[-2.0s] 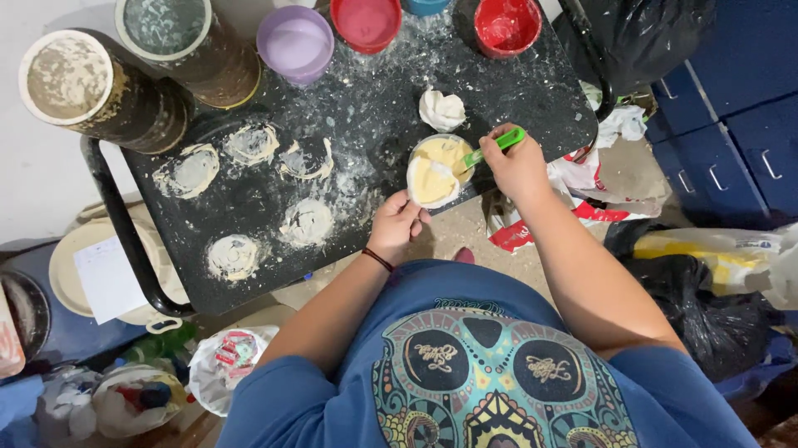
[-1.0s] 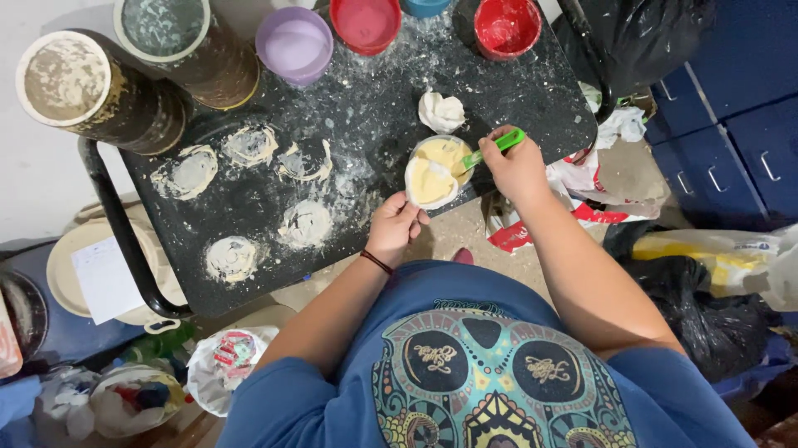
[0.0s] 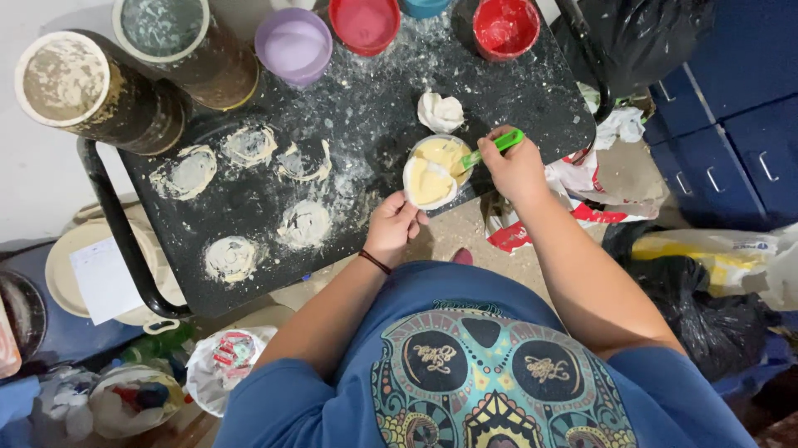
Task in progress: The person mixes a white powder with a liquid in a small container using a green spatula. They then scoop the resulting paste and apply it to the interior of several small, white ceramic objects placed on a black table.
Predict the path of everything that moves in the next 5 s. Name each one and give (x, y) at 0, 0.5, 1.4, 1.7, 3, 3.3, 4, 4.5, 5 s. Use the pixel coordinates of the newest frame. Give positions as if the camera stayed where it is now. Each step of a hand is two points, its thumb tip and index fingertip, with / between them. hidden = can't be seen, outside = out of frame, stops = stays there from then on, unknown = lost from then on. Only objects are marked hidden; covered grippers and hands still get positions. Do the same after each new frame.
green-handled spatula: (484, 152) (485, 152) (477, 170) (475, 180) (486, 199) (486, 201) (504, 166) (465, 191) (490, 169)
white mold in a small handled cup: (429, 184) (428, 183) (407, 167) (396, 166) (433, 174) (435, 173) (408, 164) stops
left hand: (414, 199)/(420, 196) (413, 198)/(421, 196) (403, 185)/(406, 173) (397, 184)/(399, 171) (418, 197)/(426, 196) (420, 195)/(428, 196) (395, 184)/(404, 184) (395, 185)/(401, 188) (395, 189)/(401, 195)
right hand: (483, 145)/(486, 145) (483, 144)/(487, 145) (473, 175)/(471, 165) (485, 172)/(478, 168) (494, 218)/(493, 201) (493, 219)/(492, 202) (526, 174)/(512, 161) (492, 180)/(488, 169) (517, 176)/(510, 168)

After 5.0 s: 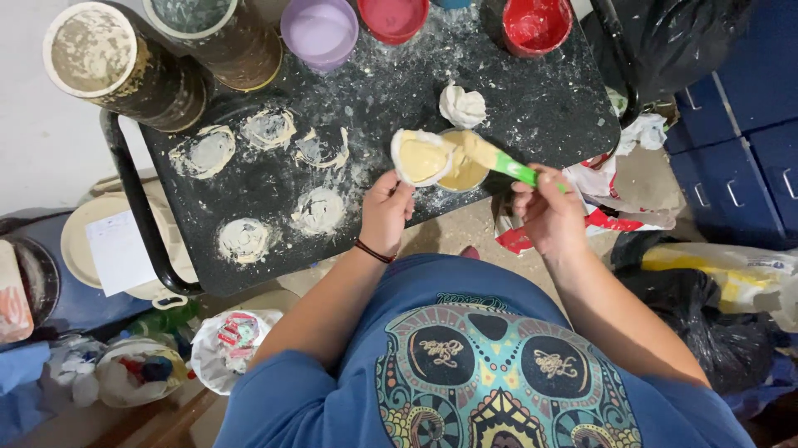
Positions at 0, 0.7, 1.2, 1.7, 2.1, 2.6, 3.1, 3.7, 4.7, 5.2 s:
green-handled spatula: (511, 167) (502, 191) (463, 198) (489, 197) (503, 190) (513, 199) (515, 189) (516, 179) (530, 160) (487, 175)
white mold in a small handled cup: (421, 157) (460, 163) (464, 159) (462, 166) (465, 169) (457, 165) (460, 168) (462, 168) (440, 159) (413, 80)
left hand: (412, 181)/(418, 187) (441, 184)/(448, 187) (441, 181)/(449, 188) (441, 187)/(449, 187) (443, 188)/(449, 191) (437, 184)/(442, 186) (439, 188)/(446, 187) (439, 191)/(446, 191) (416, 179)/(426, 177) (392, 95)/(394, 93)
right hand: (538, 175)/(533, 167) (515, 211)/(517, 199) (482, 231)/(471, 213) (505, 224)/(497, 206) (518, 216)/(513, 199) (532, 227)/(525, 209) (531, 212)/(526, 197) (528, 199)/(522, 184) (561, 176)/(546, 164) (542, 171)/(538, 153)

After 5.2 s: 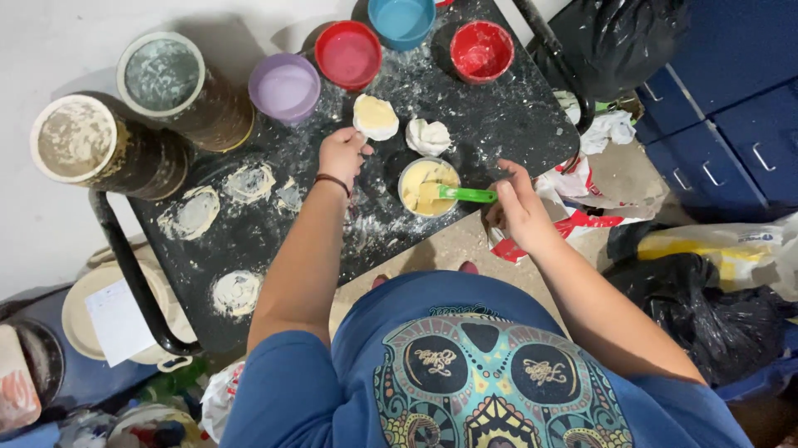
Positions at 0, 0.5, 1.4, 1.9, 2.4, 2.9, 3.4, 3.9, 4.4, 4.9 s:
green-handled spatula: (456, 194) (456, 194) (456, 194) (456, 192) (456, 190) (456, 189) (458, 205) (471, 200) (490, 167) (483, 200)
white flower-shaped mold: (428, 137) (428, 137) (452, 116) (459, 166) (453, 203) (354, 192) (385, 202) (380, 205) (402, 187) (421, 187)
left hand: (359, 133)/(362, 130) (373, 122)/(368, 119) (373, 176)/(362, 171) (458, 188)/(422, 118) (461, 216)/(428, 153) (392, 211)/(331, 172) (416, 218)/(383, 187) (412, 222)/(387, 194) (423, 203)/(377, 155) (431, 193)/(384, 141)
right hand: (505, 184)/(501, 167) (519, 163)/(501, 157) (452, 142)/(454, 97) (465, 190)/(466, 137) (473, 220)/(460, 168) (462, 206)/(465, 173) (464, 212)/(453, 201) (497, 197)/(482, 193) (526, 171)/(513, 157) (519, 191)/(512, 168)

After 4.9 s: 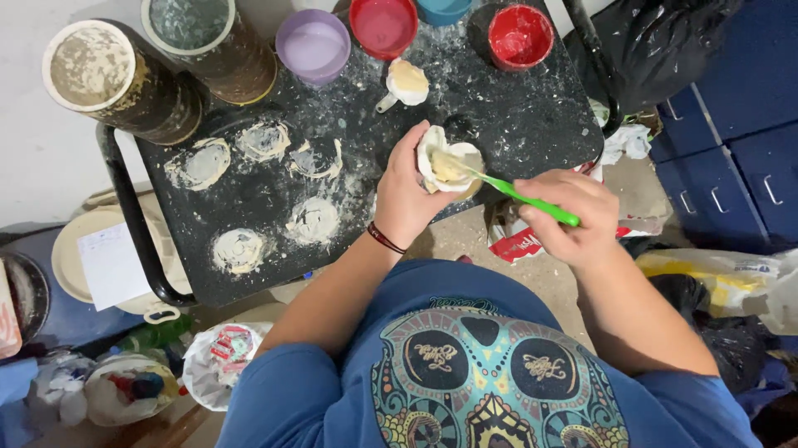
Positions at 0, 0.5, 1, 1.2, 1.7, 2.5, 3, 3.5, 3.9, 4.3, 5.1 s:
green-handled spatula: (505, 188) (520, 182) (484, 191) (481, 182) (476, 162) (486, 172) (480, 192) (476, 188) (499, 181) (474, 164) (464, 154)
white flower-shaped mold: (449, 163) (446, 164) (381, 156) (379, 162) (397, 173) (396, 169) (428, 169) (433, 172) (427, 172) (370, 157) (408, 179)
clear tub of yellow paste: (459, 178) (459, 178) (459, 178) (459, 178) (442, 157) stops
left hand: (453, 173)/(413, 112) (446, 171)/(405, 110) (412, 176)/(360, 133) (406, 185)/(357, 141) (425, 193)/(383, 158) (426, 191)/(385, 160) (450, 189)/(403, 136) (453, 191)/(410, 137) (440, 193)/(404, 138) (398, 176)/(341, 132) (427, 201)/(384, 149)
right hand: (547, 182)/(542, 156) (552, 183)/(553, 157) (494, 195)/(489, 184) (491, 185)/(486, 178) (486, 167)/(482, 157) (515, 162)/(500, 163) (484, 206)/(485, 191) (483, 198)/(481, 186) (507, 187)/(505, 176) (481, 170)/(476, 161) (462, 156)/(464, 149)

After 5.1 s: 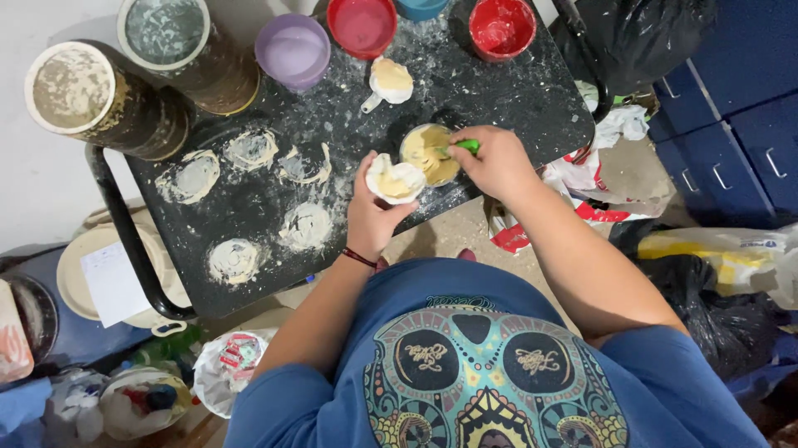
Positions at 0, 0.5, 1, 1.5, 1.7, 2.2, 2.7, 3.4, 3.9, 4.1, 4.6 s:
white flower-shaped mold: (395, 179) (421, 184) (422, 181) (424, 181) (422, 179) (425, 180) (420, 177) (423, 182) stops
left hand: (415, 200)/(369, 151) (439, 203)/(401, 151) (441, 201)/(402, 150) (441, 199)/(402, 151) (443, 198)/(402, 149) (444, 199)/(402, 152) (440, 196)/(398, 152) (444, 200)/(401, 152) (442, 198)/(399, 152) (442, 199)/(401, 152) (446, 203)/(404, 150)

